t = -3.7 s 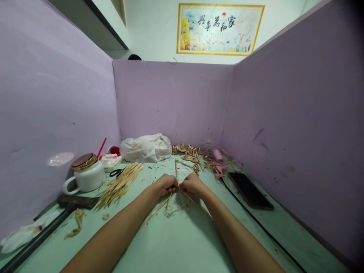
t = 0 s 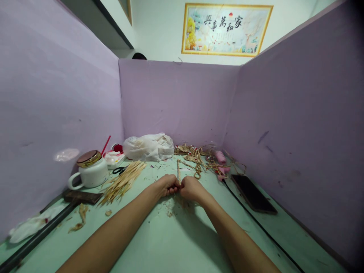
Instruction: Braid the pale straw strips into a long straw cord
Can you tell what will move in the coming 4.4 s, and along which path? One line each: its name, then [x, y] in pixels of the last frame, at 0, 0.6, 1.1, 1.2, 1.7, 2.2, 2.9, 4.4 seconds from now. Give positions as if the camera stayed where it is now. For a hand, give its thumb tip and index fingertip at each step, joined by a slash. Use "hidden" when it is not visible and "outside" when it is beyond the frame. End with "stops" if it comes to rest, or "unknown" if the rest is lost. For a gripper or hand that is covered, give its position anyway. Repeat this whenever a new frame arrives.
long pale straw strip: hidden hidden hidden hidden hidden [131, 178] [152, 200] [157, 199]
left hand: [181, 186]/[178, 188] [179, 189]/[176, 189] [170, 190]/[169, 191] [165, 188]/[163, 189] unknown

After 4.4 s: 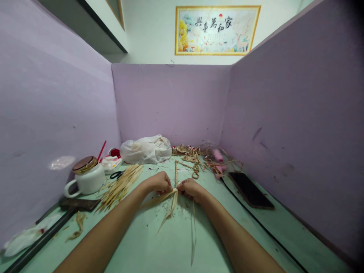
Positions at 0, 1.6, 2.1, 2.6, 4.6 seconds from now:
long pale straw strip: [155, 202] [163, 219] [186, 228] [191, 226] [196, 207]

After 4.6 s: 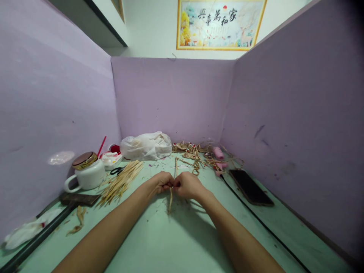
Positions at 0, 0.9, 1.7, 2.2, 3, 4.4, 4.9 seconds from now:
long pale straw strip: [196, 203] [157, 212] [158, 215] [165, 219] [170, 226] [151, 241] [211, 219]
right hand: [174, 188]/[176, 188] [178, 186]/[179, 188] [178, 186]/[179, 186] [180, 188]/[177, 189] [179, 193]/[178, 197] [181, 190]/[184, 188] [181, 189]/[181, 188]

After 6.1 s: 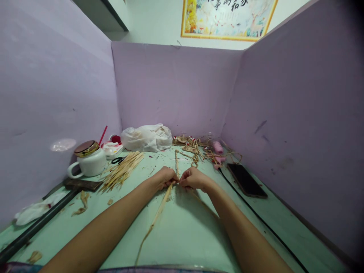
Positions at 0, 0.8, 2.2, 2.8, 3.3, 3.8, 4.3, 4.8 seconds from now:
braided straw cord: [177, 173] [176, 172] [176, 175] [176, 174] [176, 164] [176, 171] stops
long pale straw strip: [158, 215] [156, 214] [146, 211] [153, 187] [191, 202] [208, 214] [204, 207] [205, 208]
right hand: [183, 185]/[182, 186] [178, 179]/[176, 179] [178, 180]/[180, 182] [179, 181]/[179, 182] [180, 181]/[180, 181] [179, 179]/[180, 181] [182, 182]/[181, 182] [179, 187]/[179, 191]

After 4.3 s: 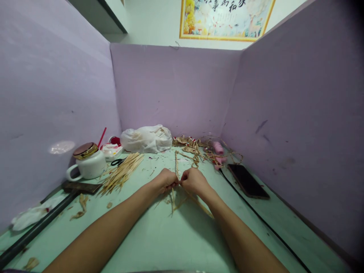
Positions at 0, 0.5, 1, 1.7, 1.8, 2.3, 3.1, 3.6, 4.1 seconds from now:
long pale straw strip: [205, 209] [206, 210] [208, 211] [203, 220] [201, 220] [208, 215] [202, 196] [202, 202] [164, 211]
left hand: [178, 184]/[176, 184] [177, 183]/[172, 183] [177, 183]/[173, 183] [176, 186]/[178, 188] [177, 187]/[177, 190] [180, 194]/[177, 198] [178, 183]/[178, 185] [178, 183]/[177, 184] [178, 183]/[173, 182]
right hand: [183, 183]/[181, 184] [180, 189]/[180, 193] [177, 183]/[177, 182] [179, 183]/[178, 182] [180, 183]/[178, 181] [181, 183]/[180, 181] [181, 184]/[180, 181] [182, 185]/[184, 186] [181, 181]/[183, 182]

